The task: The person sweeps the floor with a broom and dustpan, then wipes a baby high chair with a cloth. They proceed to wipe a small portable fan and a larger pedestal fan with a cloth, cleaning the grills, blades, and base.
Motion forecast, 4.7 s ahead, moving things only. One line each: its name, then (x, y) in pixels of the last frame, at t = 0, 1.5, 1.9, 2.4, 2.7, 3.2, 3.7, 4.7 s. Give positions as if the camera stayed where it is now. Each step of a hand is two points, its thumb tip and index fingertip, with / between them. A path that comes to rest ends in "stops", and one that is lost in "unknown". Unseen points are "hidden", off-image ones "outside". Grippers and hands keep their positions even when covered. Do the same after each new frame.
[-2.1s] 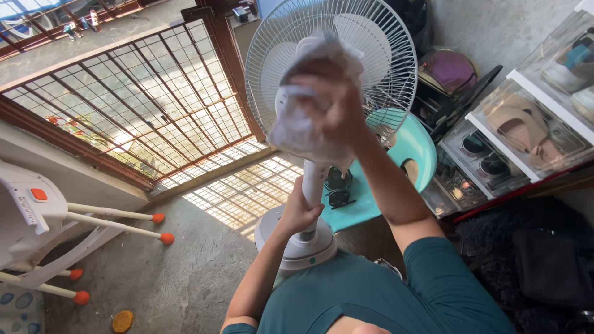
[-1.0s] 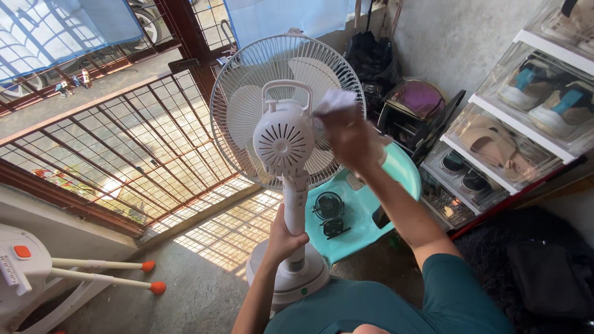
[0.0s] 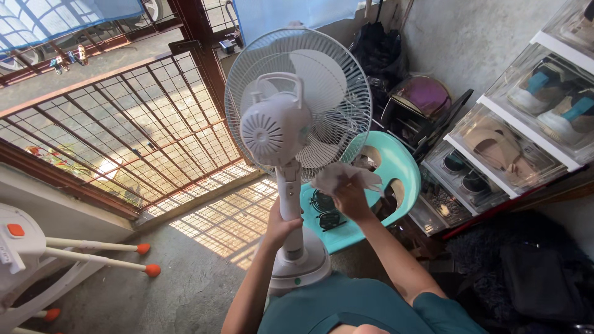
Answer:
white pedestal fan: (290, 144) (291, 152) (295, 151) (301, 148) (305, 150) (299, 153) (279, 162) (288, 187)
white cleaning cloth: (345, 176) (394, 93) (365, 147) (351, 162) (281, 85) (290, 61) (345, 186) (315, 249)
left hand: (299, 222)/(296, 200) (295, 189)/(300, 185) (304, 200)/(304, 194) (306, 192)/(303, 182) (305, 198)/(308, 193) (300, 197)/(300, 192) (294, 209)/(294, 203) (296, 218)/(293, 211)
right hand: (332, 185)/(328, 177) (409, 103)/(381, 91) (338, 176)/(333, 157) (320, 201)/(311, 185) (279, 117)/(256, 101) (242, 101)/(223, 83) (359, 135)/(339, 134) (313, 286)/(295, 273)

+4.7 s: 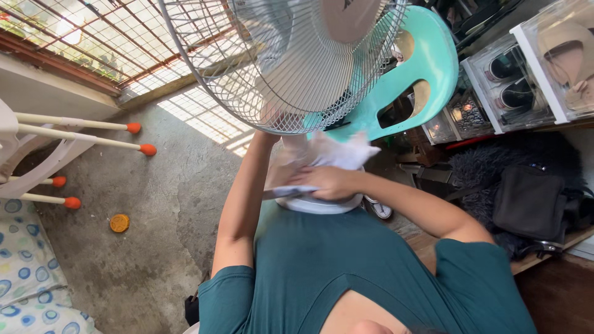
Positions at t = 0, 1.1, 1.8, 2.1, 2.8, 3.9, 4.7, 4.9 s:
white pedestal fan: (292, 79) (293, 88) (319, 87) (327, 87) (307, 88) (307, 90) (315, 87) (314, 78)
white cleaning cloth: (317, 160) (348, 151) (331, 163) (331, 166) (337, 162) (335, 167) (328, 153) (332, 158)
left hand: (299, 120)/(296, 111) (300, 124)/(296, 107) (307, 113)/(308, 113) (312, 107)/(309, 106) (308, 120)/(307, 105) (306, 124)/(306, 113) (305, 125)/(303, 112) (306, 111)/(303, 100)
right hand: (311, 197)/(293, 181) (329, 168)/(332, 169) (324, 174)/(322, 163) (312, 182)/(310, 175) (335, 172)/(327, 165) (324, 186)/(315, 180) (315, 150)/(302, 142) (336, 174)/(321, 158)

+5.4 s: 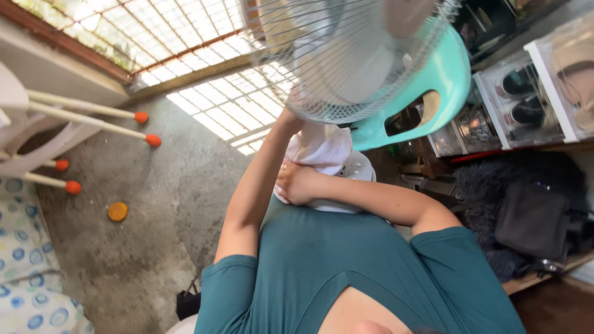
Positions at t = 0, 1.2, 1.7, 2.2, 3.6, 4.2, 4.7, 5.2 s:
white pedestal fan: (339, 74) (282, 86) (272, 81) (249, 74) (225, 64) (225, 64) (223, 65) (223, 71)
white cleaning cloth: (320, 150) (343, 156) (346, 156) (337, 162) (352, 156) (360, 150) (350, 139) (319, 129)
left hand: (317, 91)/(319, 80) (295, 110)/(300, 105) (280, 104)/(292, 101) (267, 93)/(280, 93) (249, 102)/(260, 89) (246, 103)/(258, 89) (243, 101)/(261, 89) (252, 89)/(268, 86)
right hand: (280, 195)/(279, 184) (356, 168)/(351, 167) (362, 167)/(355, 161) (309, 205)/(295, 198) (360, 178)/(362, 173) (364, 169)/(368, 165) (357, 147)/(351, 138) (320, 150)/(304, 150)

